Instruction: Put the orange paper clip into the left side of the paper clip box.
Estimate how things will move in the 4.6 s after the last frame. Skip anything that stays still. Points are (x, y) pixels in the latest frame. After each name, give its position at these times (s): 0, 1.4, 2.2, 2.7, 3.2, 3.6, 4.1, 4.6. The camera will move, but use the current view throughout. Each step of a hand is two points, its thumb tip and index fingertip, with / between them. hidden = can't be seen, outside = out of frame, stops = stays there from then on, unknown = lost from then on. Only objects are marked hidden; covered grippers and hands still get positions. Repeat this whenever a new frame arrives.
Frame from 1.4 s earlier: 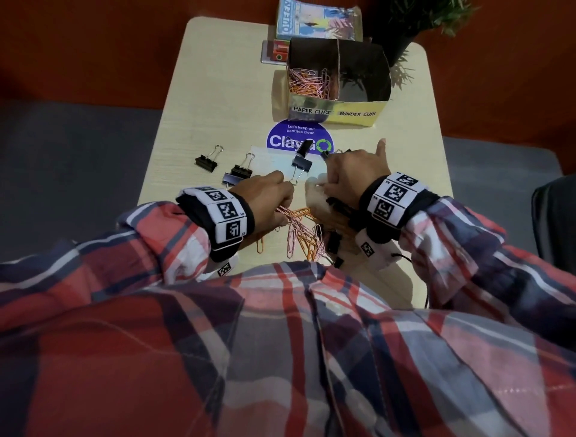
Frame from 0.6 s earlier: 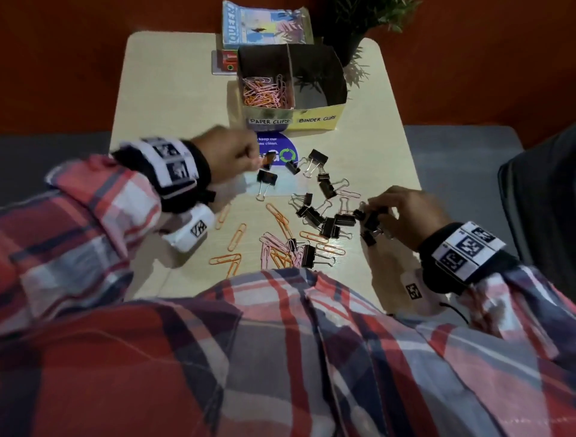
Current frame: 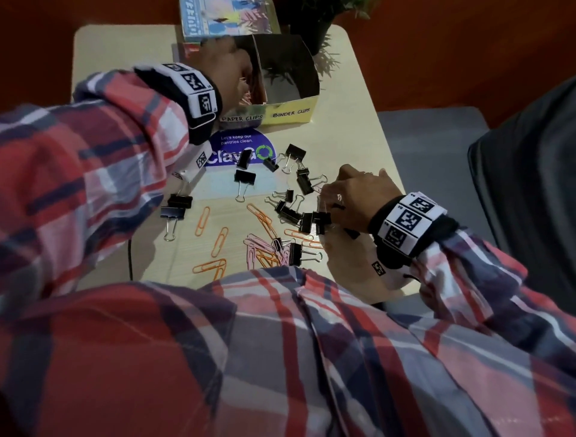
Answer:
large black binder clip: (295, 254) (295, 254) (295, 254) (295, 254) (295, 254) (295, 254) (315, 252) (313, 251)
small black binder clip: (277, 244) (277, 244) (277, 244) (277, 244) (277, 244) (274, 246) (269, 248) (271, 234)
bunch of pink paper clips: (257, 246) (263, 244) (226, 207) (233, 56) hidden hidden hidden hidden
bunch of pink paper clips: hidden hidden hidden hidden (285, 257) (285, 257) (276, 265) (263, 263)
left hand: (241, 85)/(244, 69) (262, 256)/(264, 234) (213, 212)/(219, 207) (215, 65)/(218, 57) (220, 57)/(232, 42) (268, 250)/(280, 238) (257, 286)/(269, 272) (270, 286)/(233, 231)
right hand: (328, 206)/(325, 201) (320, 187)/(325, 180) (234, 84)/(239, 84) (280, 214)/(270, 215) (328, 220)/(315, 214) (329, 245)/(325, 249) (318, 245)/(304, 232) (292, 246)/(259, 209)

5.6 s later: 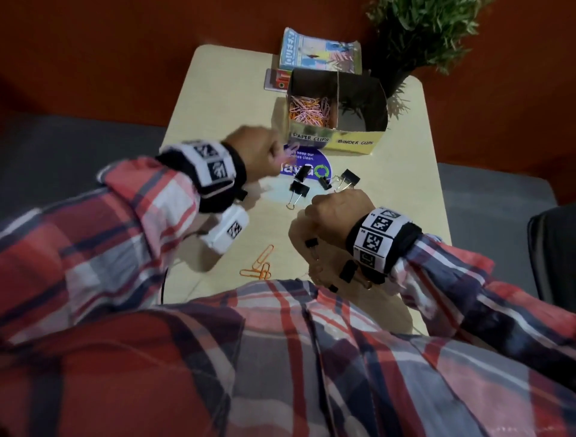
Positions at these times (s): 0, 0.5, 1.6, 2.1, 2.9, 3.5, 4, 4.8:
bunch of orange paper clips: (258, 267) (258, 267) (269, 253) (280, 253) hidden hidden hidden hidden
pink paper clip: hidden hidden hidden (309, 274) (309, 274) hidden hidden (308, 89)
left hand: (280, 162)/(279, 164) (310, 104)/(312, 77) (265, 271)/(272, 239) (284, 255)/(283, 248) (297, 259)/(308, 261) (240, 208)/(252, 209) (305, 84)/(317, 83) (234, 184)/(203, 167)
right hand: (313, 221)/(309, 220) (315, 214)/(321, 215) (314, 93)/(306, 95) (360, 270)/(368, 269) (363, 268)/(379, 276) (304, 287)/(313, 279) (300, 254)/(306, 253) (319, 82)/(321, 87)

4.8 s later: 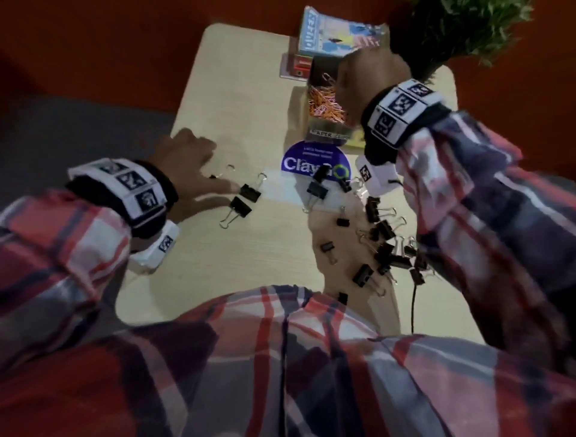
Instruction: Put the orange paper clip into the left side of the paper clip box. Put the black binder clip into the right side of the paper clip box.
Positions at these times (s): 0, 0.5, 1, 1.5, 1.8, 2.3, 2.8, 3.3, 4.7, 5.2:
large black binder clip: (250, 193) (282, 201) (296, 216) (308, 215) (308, 215) (309, 222) (325, 237) (322, 210) hidden hidden
large black binder clip: (317, 190) (317, 190) (332, 213) hidden hidden hidden hidden hidden hidden hidden
large black binder clip: (377, 179) (377, 179) (377, 179) (377, 179) (377, 179) (377, 179) (377, 179) (377, 179) (388, 157) (381, 157)
left hand: (247, 188)/(213, 165) (268, 216)/(289, 191) (282, 213)/(297, 201) (372, 123)/(383, 121) (387, 116)/(399, 107) (290, 236)/(313, 212) (314, 233)/(330, 234) (315, 216)/(327, 212) (330, 302)/(361, 295) (335, 253)/(342, 243)
right hand: (345, 74)/(346, 79) (317, 187)/(305, 157) (330, 219)/(321, 198) (346, 223)/(334, 210) (345, 231)/(339, 210) (355, 232)/(342, 219) (415, 124)/(402, 123) (415, 161)/(419, 131) (359, 201)/(347, 171) (365, 210)/(349, 185)

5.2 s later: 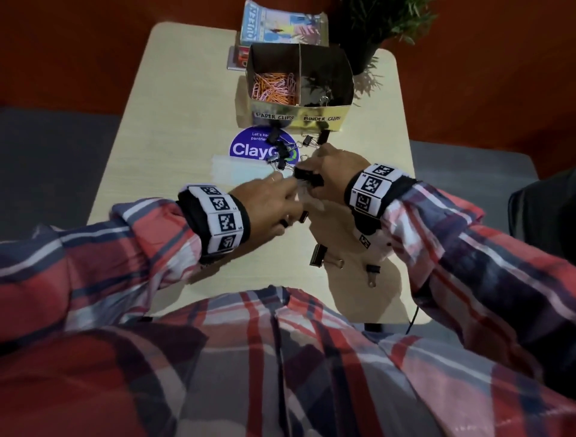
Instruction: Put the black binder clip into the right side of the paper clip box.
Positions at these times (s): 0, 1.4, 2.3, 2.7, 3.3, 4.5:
left hand: (284, 229)/(290, 219) (307, 195)/(307, 163) (307, 187)/(312, 170) (294, 174)/(297, 161) (304, 193)/(304, 175) (271, 226)/(290, 176)
right hand: (312, 187)/(298, 166) (323, 92)/(313, 86) (355, 222)/(360, 209) (317, 184)/(319, 173) (323, 188)/(325, 180) (341, 72)/(340, 62)

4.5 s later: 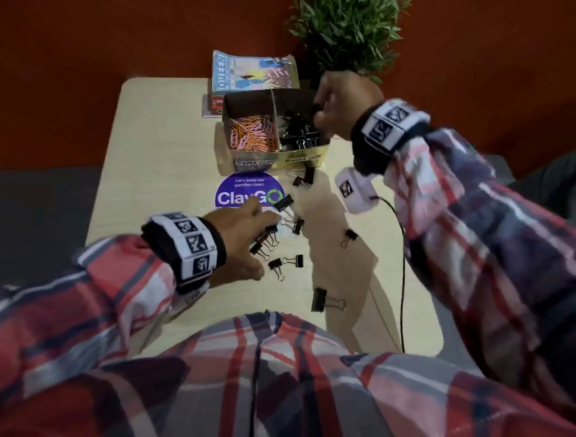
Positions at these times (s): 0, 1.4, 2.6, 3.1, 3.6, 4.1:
left hand: (267, 277)/(279, 221) (276, 254)/(278, 241) (269, 258)/(282, 256) (253, 226)/(260, 227) (305, 108)/(314, 111) (262, 246)/(264, 215)
right hand: (317, 118)/(315, 109) (300, 223)/(296, 224) (302, 120)/(291, 123) (330, 200)/(334, 192) (292, 259)/(298, 260) (296, 249)/(295, 244)

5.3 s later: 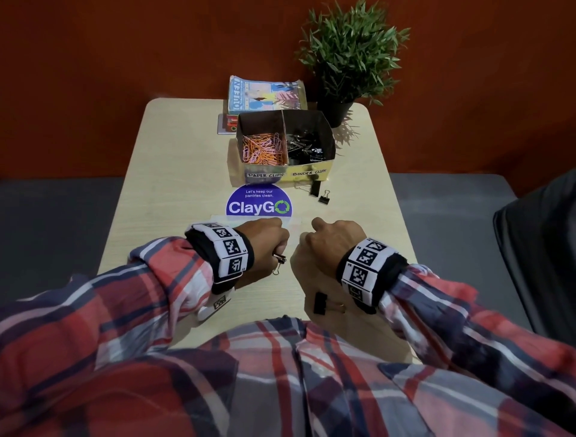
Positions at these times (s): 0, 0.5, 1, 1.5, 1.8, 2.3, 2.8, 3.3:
small black binder clip: (355, 238) (355, 238) (355, 238) (344, 224) (321, 152) hidden hidden hidden
small black binder clip: (280, 259) (275, 257) (281, 257) (288, 263) (293, 261) (281, 238) hidden hidden
left hand: (275, 258)/(279, 254) (274, 256)/(278, 253) (279, 257)/(290, 253) (290, 267)/(292, 262) (285, 265)/(294, 267) (280, 256)/(286, 257) (304, 123)/(311, 130) (303, 165)/(307, 158)
right hand: (309, 243)/(305, 240) (318, 231)/(322, 228) (371, 213)/(362, 222) (336, 221)/(343, 219) (315, 155)/(318, 151) (315, 181)/(313, 180) (326, 201)/(320, 194) (328, 198)/(328, 191)

